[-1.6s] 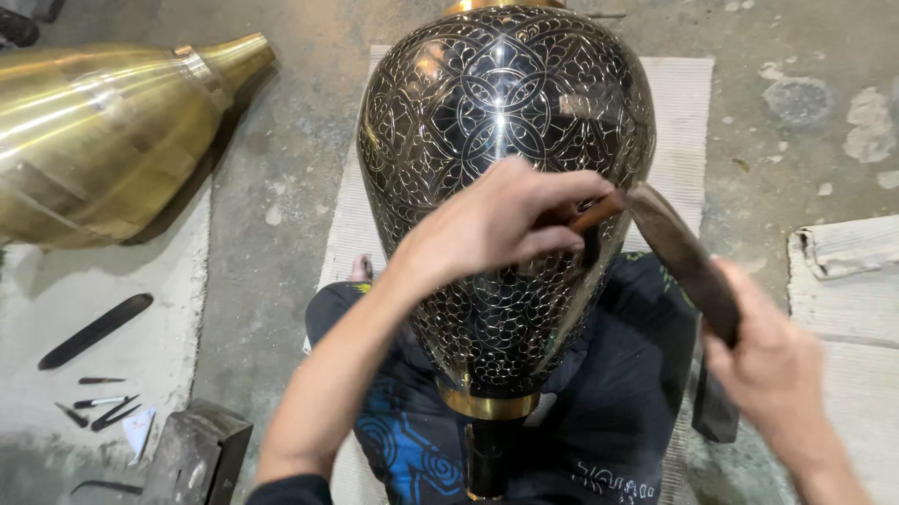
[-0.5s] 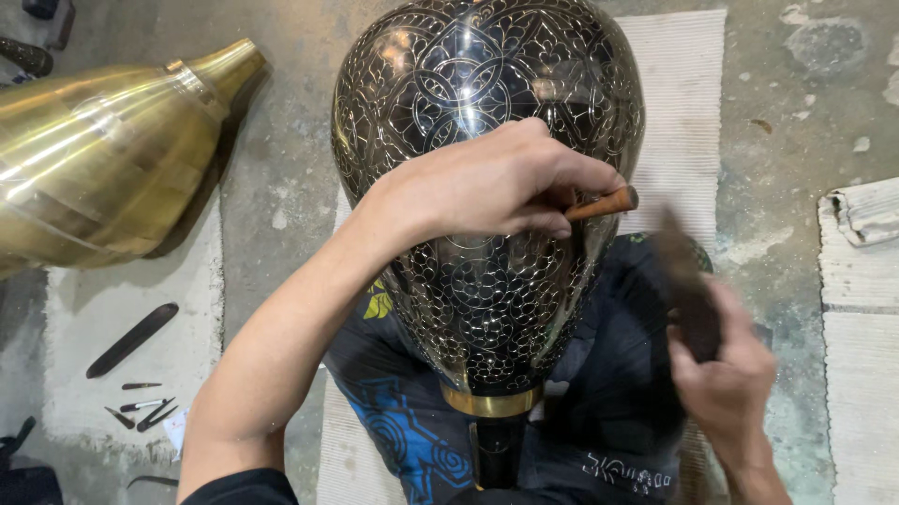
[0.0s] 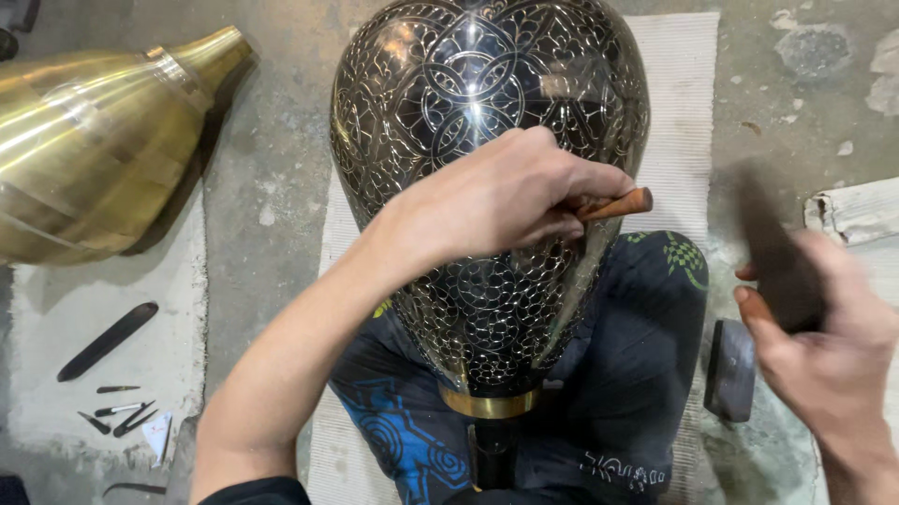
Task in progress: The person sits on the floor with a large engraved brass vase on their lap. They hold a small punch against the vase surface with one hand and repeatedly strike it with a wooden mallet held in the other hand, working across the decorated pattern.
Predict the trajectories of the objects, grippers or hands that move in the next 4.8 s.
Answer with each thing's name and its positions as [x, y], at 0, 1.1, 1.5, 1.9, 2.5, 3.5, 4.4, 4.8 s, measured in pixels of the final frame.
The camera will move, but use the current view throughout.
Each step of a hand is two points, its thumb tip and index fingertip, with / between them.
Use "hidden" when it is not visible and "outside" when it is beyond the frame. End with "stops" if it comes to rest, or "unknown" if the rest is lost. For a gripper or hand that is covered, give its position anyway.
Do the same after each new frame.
small orange-handled punch: [614, 208] [555, 189] [585, 190] [620, 229] [620, 267] [593, 200] [573, 197] [589, 212]
flat dark wooden mallet: [774, 252] [688, 151] [676, 201] [800, 269] [717, 365] [874, 200] [685, 193] [740, 240]
left hand: [586, 229]/[642, 186] [564, 214]/[549, 158] [577, 225]/[595, 163] [591, 247]/[649, 214] [604, 269]/[626, 264] [583, 230]/[609, 177] [561, 236]/[570, 175] [570, 245]/[596, 194]
right hand: [737, 294]/[775, 248] [825, 208]/[750, 128] [755, 269]/[727, 199] [720, 311]/[773, 269] [671, 369]/[720, 346] [789, 280]/[801, 253] [779, 249]/[739, 177] [775, 307]/[788, 235]

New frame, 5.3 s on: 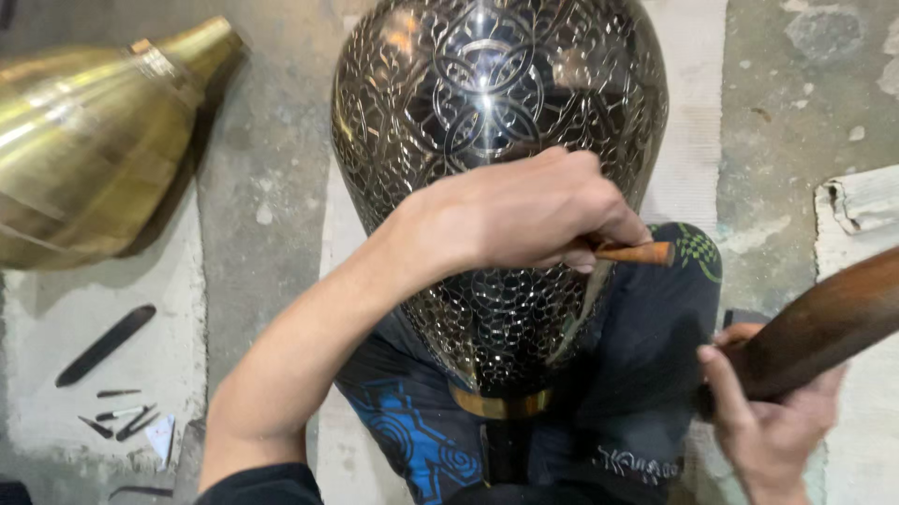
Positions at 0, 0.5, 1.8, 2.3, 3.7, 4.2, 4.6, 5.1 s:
small orange-handled punch: [632, 254] [632, 274] [534, 216] [421, 215] [321, 186] [316, 216] [508, 240] [513, 249]
flat dark wooden mallet: [815, 334] [708, 334] [742, 150] [713, 278] [707, 102] [768, 229] [702, 248] [736, 190]
left hand: [609, 268]/[663, 241] [605, 278]/[641, 269] [541, 234]/[529, 197] [465, 231]/[437, 206] [289, 162]/[304, 153] [350, 204]/[328, 201] [544, 250]/[523, 223] [541, 252]/[522, 229]
right hand: [705, 347]/[752, 326] [685, 369]/[722, 332] [822, 235]/[745, 142] [697, 324]/[723, 276] [654, 135]/[654, 121] [691, 283]/[703, 283] [695, 307]/[723, 277] [824, 258]/[795, 185]

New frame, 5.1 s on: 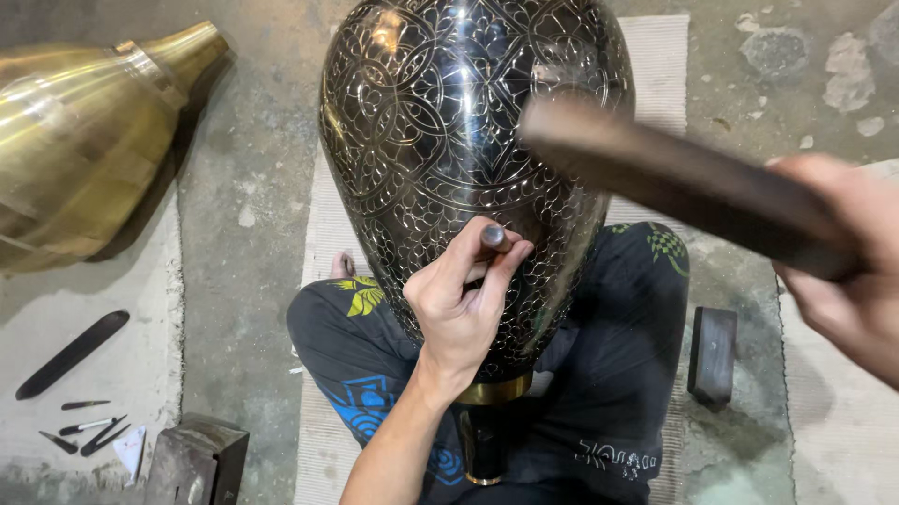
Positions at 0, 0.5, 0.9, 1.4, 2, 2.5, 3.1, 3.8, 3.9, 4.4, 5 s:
small orange-handled punch: [492, 241] [541, 234] [581, 257] [585, 288] [591, 287] [583, 284] [518, 225] [516, 237] [524, 238] [578, 250] [584, 280]
flat dark wooden mallet: [695, 187] [698, 211] [727, 313] [642, 352] [727, 367] [646, 336] [677, 283] [656, 220] [654, 239] [674, 303] [637, 345]
left hand: [518, 244]/[500, 222] [536, 255]/[540, 223] [571, 279]/[603, 239] [557, 301]/[610, 278] [558, 291]/[612, 284] [556, 291]/[600, 273] [529, 242]/[527, 194] [527, 244]/[518, 223] [537, 247]/[532, 216] [565, 274]/[600, 228] [558, 289]/[613, 263]
right hand: [774, 248]/[746, 181] [765, 256]/[746, 190] [715, 354]/[734, 314] [631, 389]/[654, 378] [630, 383]/[669, 358] [630, 368]/[666, 346] [675, 337]/[697, 277] [774, 256]/[731, 190] [751, 272]/[715, 213] [701, 362]/[720, 322] [635, 381]/[665, 366]

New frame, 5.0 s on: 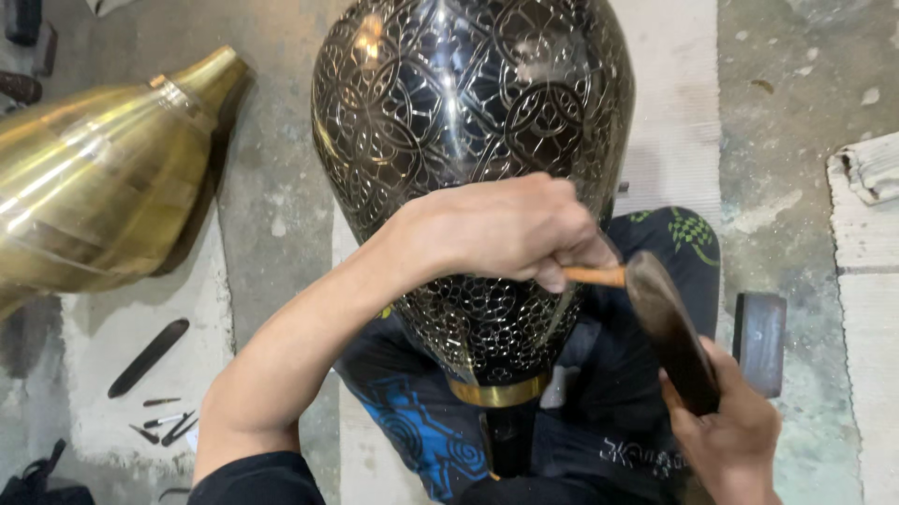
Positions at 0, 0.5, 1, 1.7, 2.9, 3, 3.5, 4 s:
small orange-handled punch: [593, 276] [597, 256] [599, 274] [571, 236] [542, 220] [562, 210] [596, 241] [600, 232]
flat dark wooden mallet: [673, 334] [655, 325] [741, 339] [738, 295] [670, 203] [774, 197] [767, 277] [647, 298]
left hand: [566, 288]/[624, 256] [575, 282]/[634, 244] [567, 273]/[617, 259] [556, 260]/[583, 214] [551, 235]/[556, 191] [556, 239]/[569, 192] [567, 270]/[607, 227] [575, 261]/[624, 221]
right hand: [671, 372]/[704, 355] [642, 374]/[670, 334] [656, 351]/[689, 325] [726, 308]/[748, 261] [784, 250]/[738, 183] [770, 253]/[768, 184] [688, 318]/[728, 277] [649, 346]/[676, 293]

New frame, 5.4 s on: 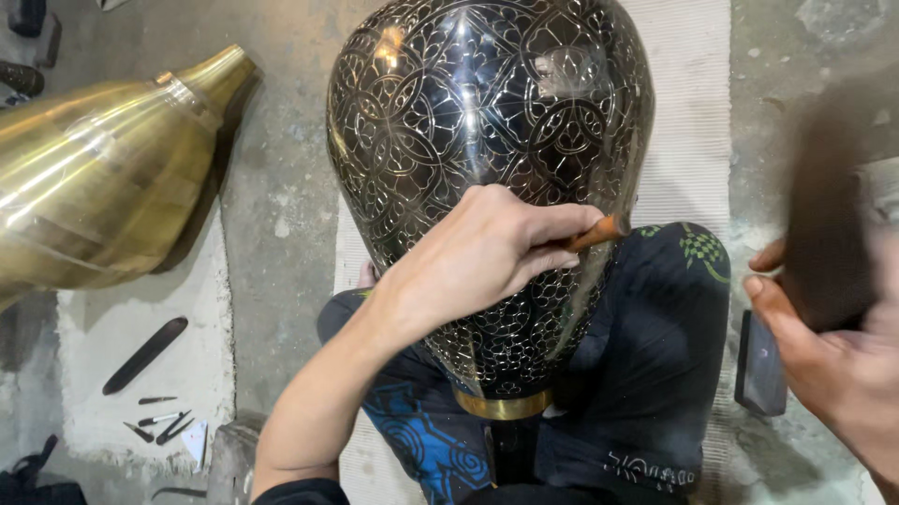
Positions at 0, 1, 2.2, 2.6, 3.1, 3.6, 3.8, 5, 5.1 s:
small orange-handled punch: [593, 234] hidden [601, 231] [614, 236] [625, 266] [603, 220] [588, 212] [515, 213] [521, 196]
flat dark wooden mallet: [826, 224] [655, 188] [695, 286] [676, 289] [717, 306] [837, 229] [727, 211] [653, 156] [763, 77]
left hand: [584, 258]/[614, 213] [522, 239]/[505, 223] [581, 262]/[628, 213] [589, 266]/[640, 223] [604, 271]/[622, 259] [590, 245]/[624, 204] [574, 240]/[597, 194] [525, 216]/[515, 193] [531, 214]/[519, 176]
right hand: [736, 282]/[750, 256] [786, 177]/[742, 122] [705, 348]/[731, 287] [667, 348]/[707, 294] [699, 338]/[752, 321] [770, 276]/[819, 227] [791, 267]/[796, 194] [776, 146]/[722, 97] [779, 155]/[744, 82]

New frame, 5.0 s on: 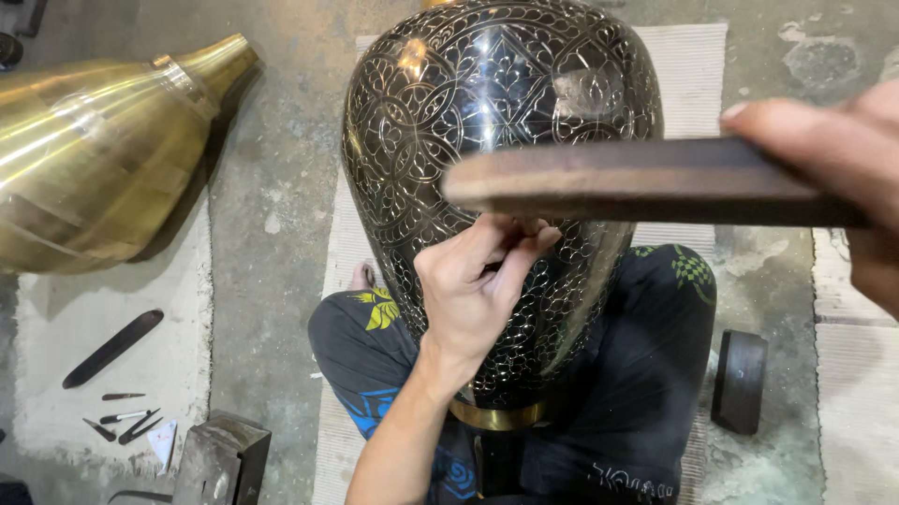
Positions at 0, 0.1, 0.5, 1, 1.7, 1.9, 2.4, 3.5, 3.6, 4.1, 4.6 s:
small orange-handled punch: [528, 227] [536, 211] [567, 213] [590, 221] [617, 243] [620, 260] [616, 245] [551, 205] [562, 203] [550, 206] [499, 219]
flat dark wooden mallet: [660, 182] [773, 119] [685, 197] [792, 277] [673, 301] [721, 339] [711, 288] [686, 185] [685, 195] [778, 148] [669, 175]
left hand: [537, 231]/[530, 208] [544, 230]/[536, 192] [569, 241]/[564, 209] [581, 251]/[600, 201] [596, 270]/[655, 225] [590, 272]/[645, 248] [591, 267]/[647, 227] [547, 233]/[553, 182] [553, 241]/[569, 180] [549, 235]/[554, 190] [524, 230]/[502, 203]
right hand: [776, 182]/[731, 133] [781, 192]/[757, 122] [804, 266]/[770, 192] [769, 291]/[777, 259] [680, 354]/[705, 308] [679, 347]/[707, 337] [701, 333]/[745, 306] [790, 242]/[748, 166] [784, 255]/[746, 181] [808, 230]/[807, 195] [770, 216]/[740, 125]

